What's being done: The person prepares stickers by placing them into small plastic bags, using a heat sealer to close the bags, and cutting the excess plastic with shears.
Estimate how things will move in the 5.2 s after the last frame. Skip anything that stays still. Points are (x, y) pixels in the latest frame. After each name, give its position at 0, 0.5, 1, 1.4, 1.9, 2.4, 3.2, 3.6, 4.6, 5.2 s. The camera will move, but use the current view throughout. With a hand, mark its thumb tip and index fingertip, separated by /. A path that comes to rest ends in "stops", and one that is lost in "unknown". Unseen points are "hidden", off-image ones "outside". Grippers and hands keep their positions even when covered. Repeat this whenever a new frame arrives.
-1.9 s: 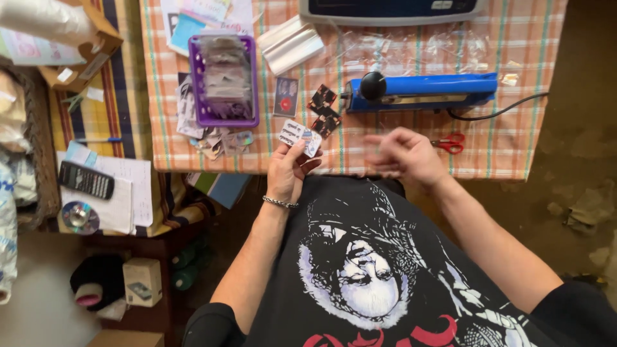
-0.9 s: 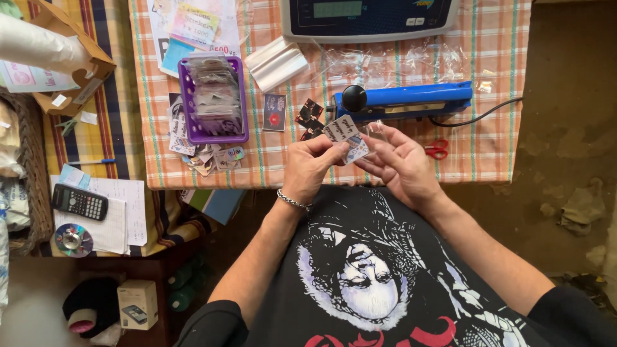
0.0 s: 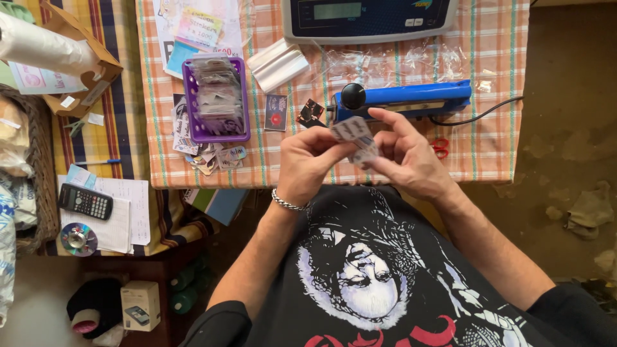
white sticker with black lettering: (355, 139) (328, 133) (329, 100) (370, 100) (369, 117) (368, 122) (373, 133) (382, 120) (369, 161) (374, 155)
small clear plastic bag: (371, 154) (362, 128) (359, 131) (361, 132) (362, 138) (364, 139) (371, 142) (376, 129) (366, 163) (374, 155)
left hand: (355, 145)/(349, 136) (329, 144)/(322, 143) (328, 109)/(320, 90) (359, 113)/(352, 88) (356, 133)/(354, 104) (357, 137)/(358, 117) (366, 128)/(366, 128) (387, 148)/(366, 122) (349, 167)/(336, 143) (361, 144)/(354, 116)
right hand: (364, 162)/(368, 110) (383, 134)/(379, 133) (379, 134)/(389, 101) (382, 139)/(392, 107) (390, 120)/(394, 104) (390, 117)/(400, 104) (372, 129)/(385, 113) (384, 112)/(395, 104) (377, 157)/(374, 146) (378, 153)/(367, 146)

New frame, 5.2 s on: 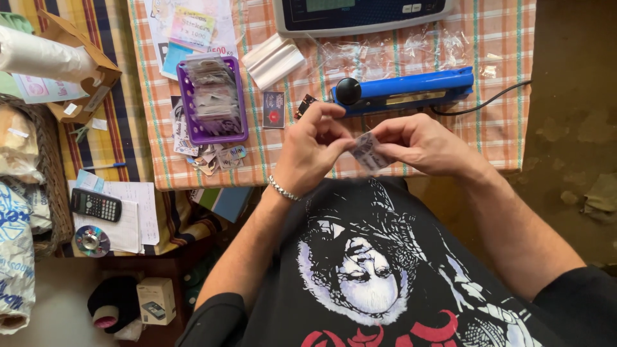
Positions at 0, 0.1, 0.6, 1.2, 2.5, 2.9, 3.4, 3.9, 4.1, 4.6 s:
white sticker with black lettering: (369, 152) (367, 149) (369, 142) (366, 149) (359, 157) (356, 154) (360, 154) (360, 133) (362, 136) (357, 138)
small clear plastic bag: (369, 152) (367, 149) (367, 136) (366, 143) (361, 152) (358, 150) (360, 150) (360, 133) (362, 136) (357, 138)
left hand: (355, 142)/(346, 114) (359, 133)/(349, 103) (357, 152)/(343, 127) (359, 152)/(349, 131) (359, 139)/(341, 110) (361, 142)/(349, 108) (352, 136)/(339, 105) (348, 127)/(331, 100) (352, 125)/(340, 99) (345, 144)/(342, 117)
right hand: (374, 150)/(362, 143) (367, 150)/(360, 141) (357, 136)/(368, 124) (356, 138)/(367, 130) (361, 150)/(364, 132) (357, 148)/(359, 136) (355, 146)/(358, 142) (362, 137)/(363, 129) (367, 138)/(366, 121) (371, 138)/(375, 124)

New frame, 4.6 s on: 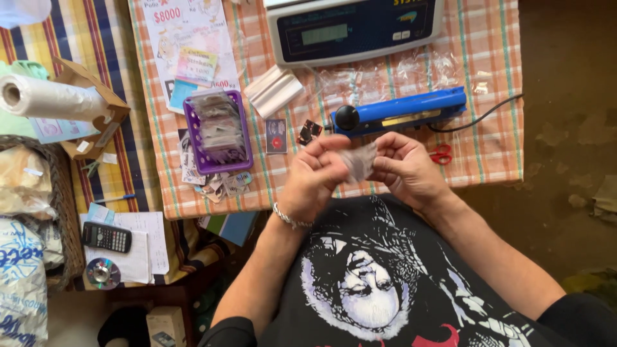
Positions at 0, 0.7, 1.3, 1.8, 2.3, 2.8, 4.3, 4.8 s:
white sticker with black lettering: (359, 162) (367, 178) (362, 161) (364, 154) (351, 154) (350, 158) (267, 179) (267, 179)
small clear plastic bag: (359, 162) (367, 178) (362, 161) (364, 154) (351, 154) (350, 158) (267, 179) (267, 179)
left hand: (347, 169)/(342, 142) (358, 173)/(358, 181) (355, 151)/(355, 155) (302, 143)/(319, 138) (293, 158)/(308, 157) (308, 162)/(314, 151) (235, 191)/(235, 183) (310, 146)/(306, 135)
right hand: (372, 161)/(374, 146) (374, 162)/(375, 161) (373, 156)/(375, 152) (379, 148)/(380, 143) (358, 153)/(359, 148) (354, 155)/(356, 150) (385, 284)/(414, 308) unknown

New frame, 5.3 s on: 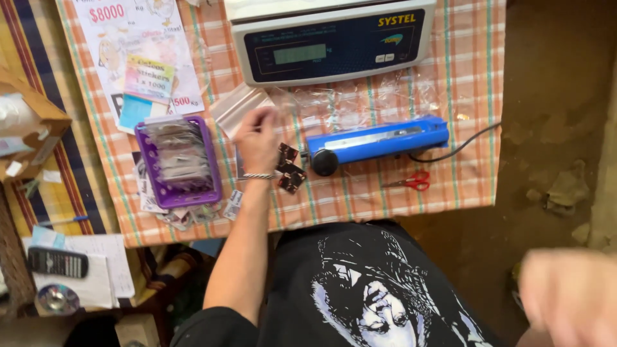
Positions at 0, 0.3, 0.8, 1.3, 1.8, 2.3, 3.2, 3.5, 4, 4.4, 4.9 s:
small clear plastic bag: hidden hidden hidden hidden hidden hidden (448, 87) (439, 91) (434, 55) (416, 74) (344, 181)
left hand: (276, 113)/(274, 109) (282, 111)/(277, 112) (330, 127)/(340, 102) (311, 95)/(321, 90) (305, 116)/(315, 107) (330, 106)/(335, 104) (389, 94)/(391, 99) (394, 64)/(397, 88) (375, 100)/(371, 101) (415, 74)/(403, 86) (322, 182)/(321, 187)
right hand: (593, 249)/(592, 254) (461, 109)/(453, 104) (380, 118)/(397, 97) (401, 88)/(390, 76) (425, 80)/(417, 72) (442, 109)/(443, 84) (466, 86)/(459, 81) (449, 81)/(445, 72) (437, 62)/(441, 50) (422, 77)/(433, 62) (372, 179)/(371, 176)

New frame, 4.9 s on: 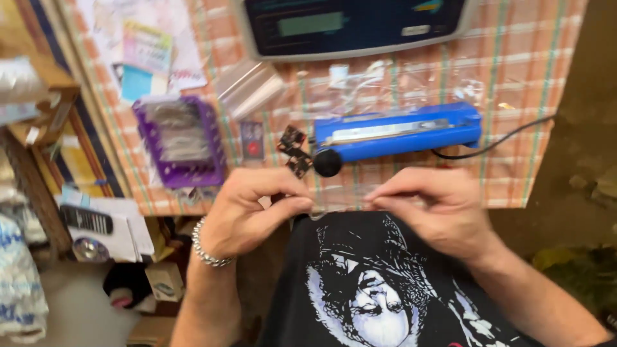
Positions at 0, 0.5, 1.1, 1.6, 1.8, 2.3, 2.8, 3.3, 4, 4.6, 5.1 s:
small clear plastic bag: (340, 199) (301, 177) (300, 176) (299, 180) (301, 179) (291, 183) (290, 184) (288, 185) (289, 190) (289, 205) (317, 212)
left hand: (314, 199)/(313, 203) (296, 170)/(296, 173) (289, 170)/(291, 172) (288, 175)/(289, 174) (290, 175)/(291, 174) (287, 174)/(289, 176) (286, 174)/(288, 175) (285, 175)/(287, 177) (285, 192)/(286, 192) (273, 203)/(266, 188) (303, 214)/(295, 190)
right hand: (374, 198)/(373, 193) (307, 225)/(296, 215) (312, 183)/(311, 160) (310, 178)/(307, 155) (311, 178)/(309, 157) (299, 205)/(287, 195) (303, 207)/(289, 185) (304, 207)/(288, 186) (300, 207)/(285, 193) (308, 197)/(309, 193) (331, 206)/(334, 198)

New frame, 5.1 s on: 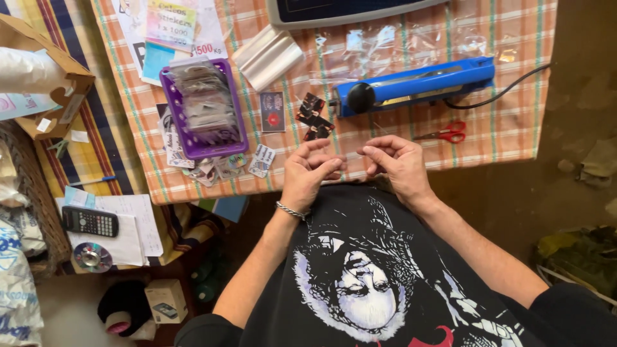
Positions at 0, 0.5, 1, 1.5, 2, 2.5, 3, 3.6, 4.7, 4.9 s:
small clear plastic bag: (351, 159) (393, 176) (426, 189) (409, 173) (404, 165) (417, 162) (421, 155) (418, 160) (417, 174) (419, 175)
red-handled scissors: (446, 133) (446, 133) (446, 133) (447, 131) (454, 133) (461, 180) (435, 186) (430, 185) (437, 188) (435, 188)
left hand: (338, 160)/(326, 142) (376, 172)/(363, 160) (432, 184)/(424, 184) (416, 172)/(408, 168) (409, 164)/(405, 161) (419, 160)/(415, 154) (428, 165)/(413, 145) (423, 170)/(407, 145) (424, 167)/(419, 162) (425, 168)/(420, 164)
right hand: (366, 149)/(366, 143) (411, 170)/(412, 166) (429, 182)/(429, 177) (453, 137)/(451, 128) (471, 128)/(462, 124) (455, 192)/(447, 166) (433, 205)/(423, 182) (425, 203)/(418, 186) stops

